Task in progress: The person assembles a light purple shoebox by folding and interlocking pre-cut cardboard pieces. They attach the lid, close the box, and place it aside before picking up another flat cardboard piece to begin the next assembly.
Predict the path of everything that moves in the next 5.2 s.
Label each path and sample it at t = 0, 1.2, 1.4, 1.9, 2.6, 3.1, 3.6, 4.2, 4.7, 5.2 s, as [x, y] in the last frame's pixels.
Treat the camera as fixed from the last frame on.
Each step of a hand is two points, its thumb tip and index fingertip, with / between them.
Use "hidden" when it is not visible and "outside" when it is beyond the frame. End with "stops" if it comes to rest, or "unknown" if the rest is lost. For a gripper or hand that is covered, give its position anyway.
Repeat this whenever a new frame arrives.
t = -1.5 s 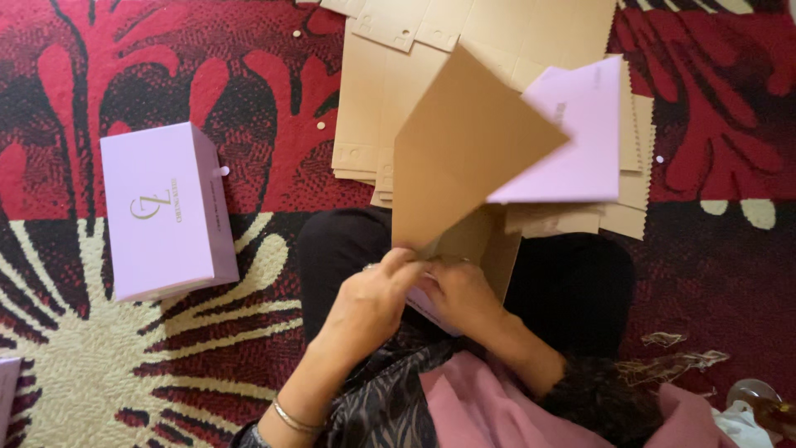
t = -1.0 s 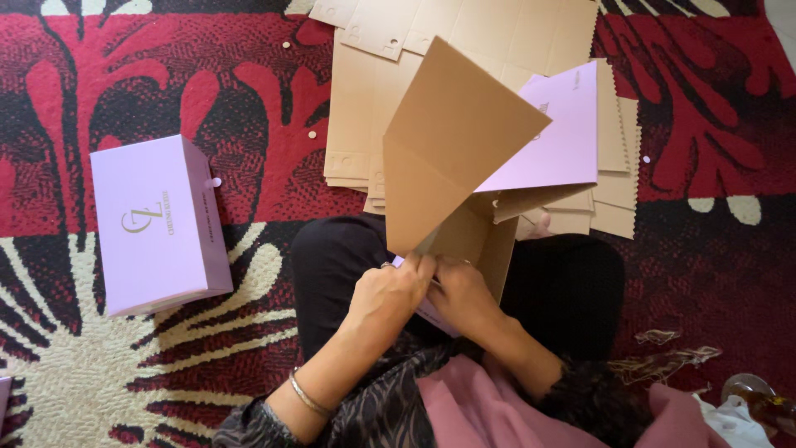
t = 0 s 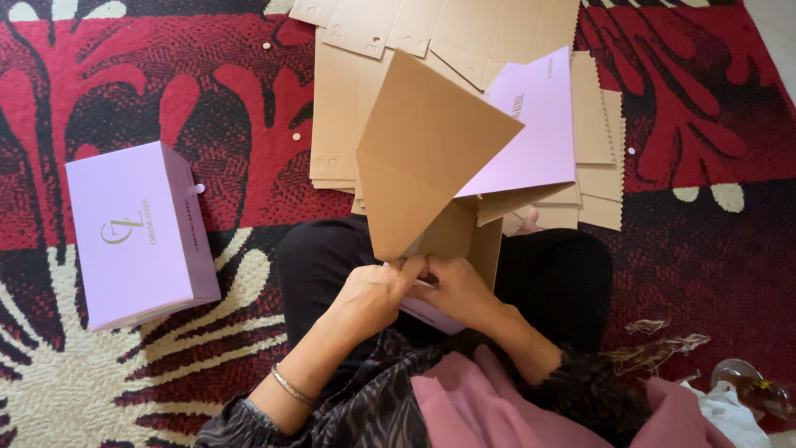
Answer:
light purple cardboard shoebox: [445, 214] [452, 144] [446, 145] [441, 155] [440, 155] [440, 153] [438, 158] [435, 141] stops
left hand: [398, 289]/[415, 264] [372, 162]/[375, 164] [372, 160]/[372, 164] [371, 169]/[373, 171] [369, 169]/[372, 170] [358, 175]/[375, 175] [353, 144]/[355, 149] [355, 123]/[337, 110] [357, 132]/[337, 107] [371, 133]/[351, 124]
right hand: [404, 288]/[406, 273] [521, 153]/[526, 154] [515, 161]/[517, 162] [514, 169]/[517, 170] [518, 165]/[519, 168] [504, 164]/[510, 165] [506, 157]/[508, 152] [510, 151]/[510, 152] [512, 163]/[505, 152] [507, 143]/[515, 136]

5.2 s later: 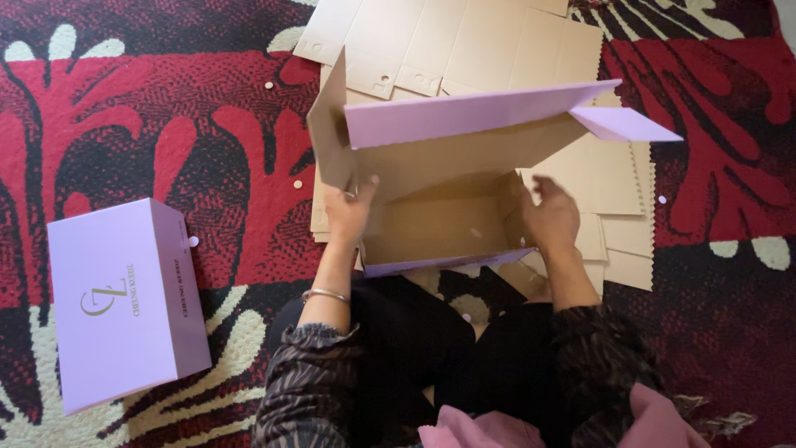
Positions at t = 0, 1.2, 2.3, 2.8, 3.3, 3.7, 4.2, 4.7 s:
light purple cardboard shoebox: [444, 182] [470, 178] [454, 151] [446, 160] [442, 153] [458, 165] [459, 174] [467, 201]
left hand: [377, 176]/[357, 165] [329, 183]/[320, 177] [324, 184]/[314, 202] [277, 173]/[276, 194] [294, 175]/[296, 188] [359, 181]/[355, 162] [367, 188]/[330, 152] [312, 173]/[309, 158]
right hand: [524, 186]/[532, 178] [577, 122]/[552, 138] [557, 93]/[597, 51] [546, 39]/outside [549, 44]/[567, 40] [571, 136]/[579, 151] [569, 166]/[568, 166] [591, 169]/[597, 142]

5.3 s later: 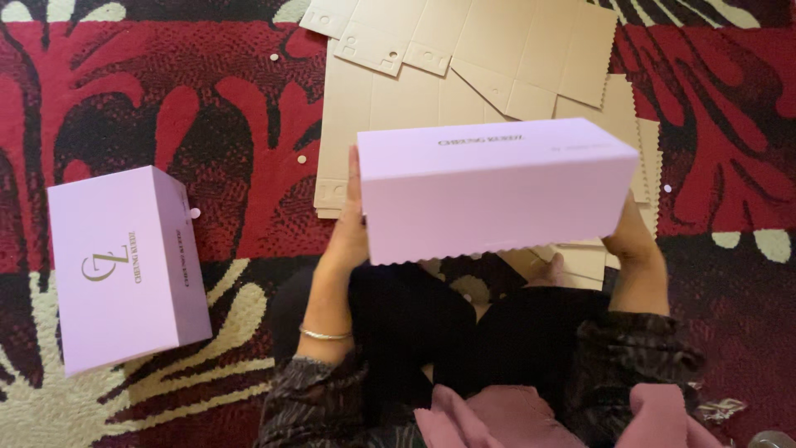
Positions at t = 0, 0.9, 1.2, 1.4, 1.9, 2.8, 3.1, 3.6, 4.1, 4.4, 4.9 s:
light purple cardboard shoebox: [488, 193] [490, 160] [486, 153] [485, 152] [482, 157] [484, 156] [478, 158] [476, 168] [475, 176] stops
left hand: [401, 211]/[352, 148] [379, 166]/[361, 122] [369, 148]/[359, 116] [365, 142]/[356, 110] [371, 135]/[360, 106] [365, 138]/[359, 107] [363, 133]/[309, 83] [394, 146]/[346, 83] [394, 177]/[347, 87] [382, 181]/[361, 88] [376, 164]/[364, 99]
right hand: [577, 195]/[570, 177] [592, 161]/[596, 152] [591, 150]/[598, 141] [587, 145]/[596, 137] [589, 153]/[583, 156] [707, 147]/[627, 115] [631, 144]/[645, 89] [594, 166]/[643, 92] [569, 184]/[640, 101] [571, 193]/[628, 106] [560, 193]/[623, 102]

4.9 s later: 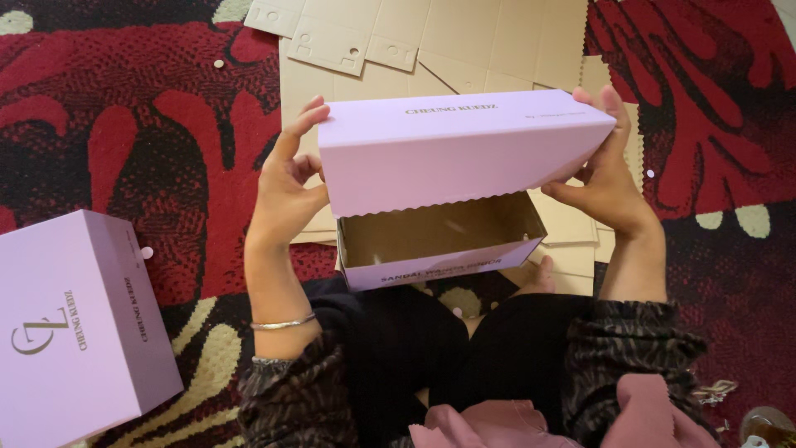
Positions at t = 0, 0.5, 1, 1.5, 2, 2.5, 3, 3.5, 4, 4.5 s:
light purple cardboard shoebox: [453, 187] [452, 182] [443, 177] [439, 172] [437, 173] [435, 174] [433, 174] [438, 174] [443, 168] [446, 172]
left hand: [348, 181]/[326, 111] [364, 186]/[315, 96] [369, 179]/[304, 89] [355, 183]/[298, 94] [350, 183]/[298, 91] [344, 170]/[284, 91] [343, 173]/[316, 120] [339, 171]/[324, 143] [351, 169]/[327, 138] [352, 171]/[353, 122]
right hand: [544, 189]/[605, 91] [567, 179]/[601, 96] [562, 166]/[574, 118] [554, 161]/[568, 120] [533, 169]/[616, 92] [515, 185]/[568, 116] [506, 183]/[557, 128] [532, 186]/[571, 106] [524, 163]/[563, 116] [540, 155]/[576, 131]

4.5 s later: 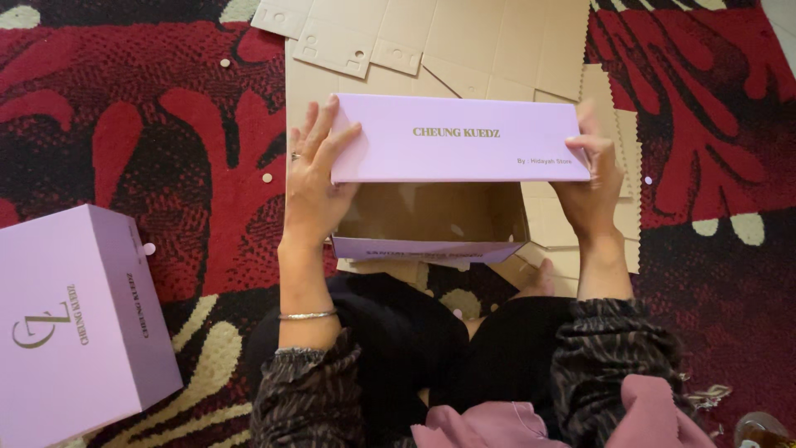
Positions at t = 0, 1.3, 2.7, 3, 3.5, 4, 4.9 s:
light purple cardboard shoebox: [448, 174] [478, 180] [450, 175] [435, 178] [425, 192] [423, 184] [428, 179]
left hand: [355, 171]/[358, 123] [374, 181]/[353, 112] [348, 145]/[329, 112] [321, 201]/[313, 135] [360, 207]/[315, 155] [332, 206]/[329, 182] [347, 188]/[345, 186]
right hand: [541, 160]/[576, 137] [556, 181]/[590, 125] [562, 149]/[567, 147] [524, 191]/[534, 159] [501, 221]/[515, 206] [490, 220]/[519, 167] [469, 203]/[531, 147]

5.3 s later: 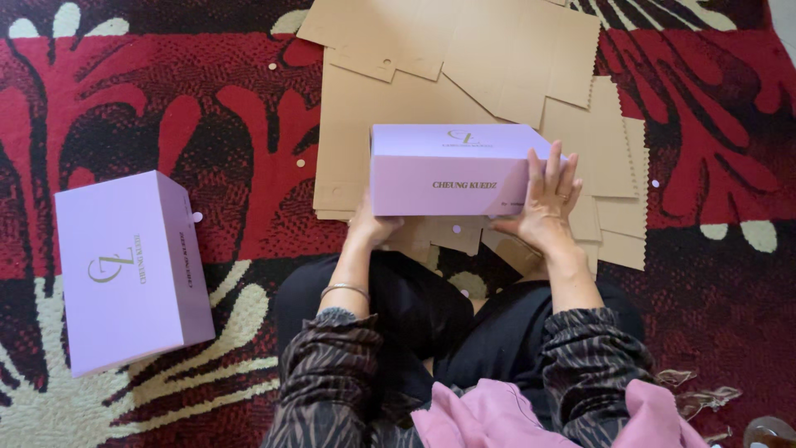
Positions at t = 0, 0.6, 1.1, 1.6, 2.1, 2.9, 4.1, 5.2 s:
light purple cardboard shoebox: [458, 171] [460, 142] [463, 139] [491, 138] [491, 148] [486, 165] [457, 187] [424, 162]
left hand: [406, 214]/[387, 181] [402, 171]/[379, 149] [413, 179]/[384, 137] [409, 182]/[392, 159] [407, 182]/[393, 149] [402, 176]/[395, 142] [426, 219]/[447, 147] [425, 180]/[409, 107]
right hand: [490, 225]/[535, 148] [517, 205]/[566, 141] [528, 207]/[581, 135] [582, 192]/[614, 127] [573, 195]/[607, 131] [548, 218]/[582, 146] [500, 230]/[524, 155] [488, 207]/[509, 178]

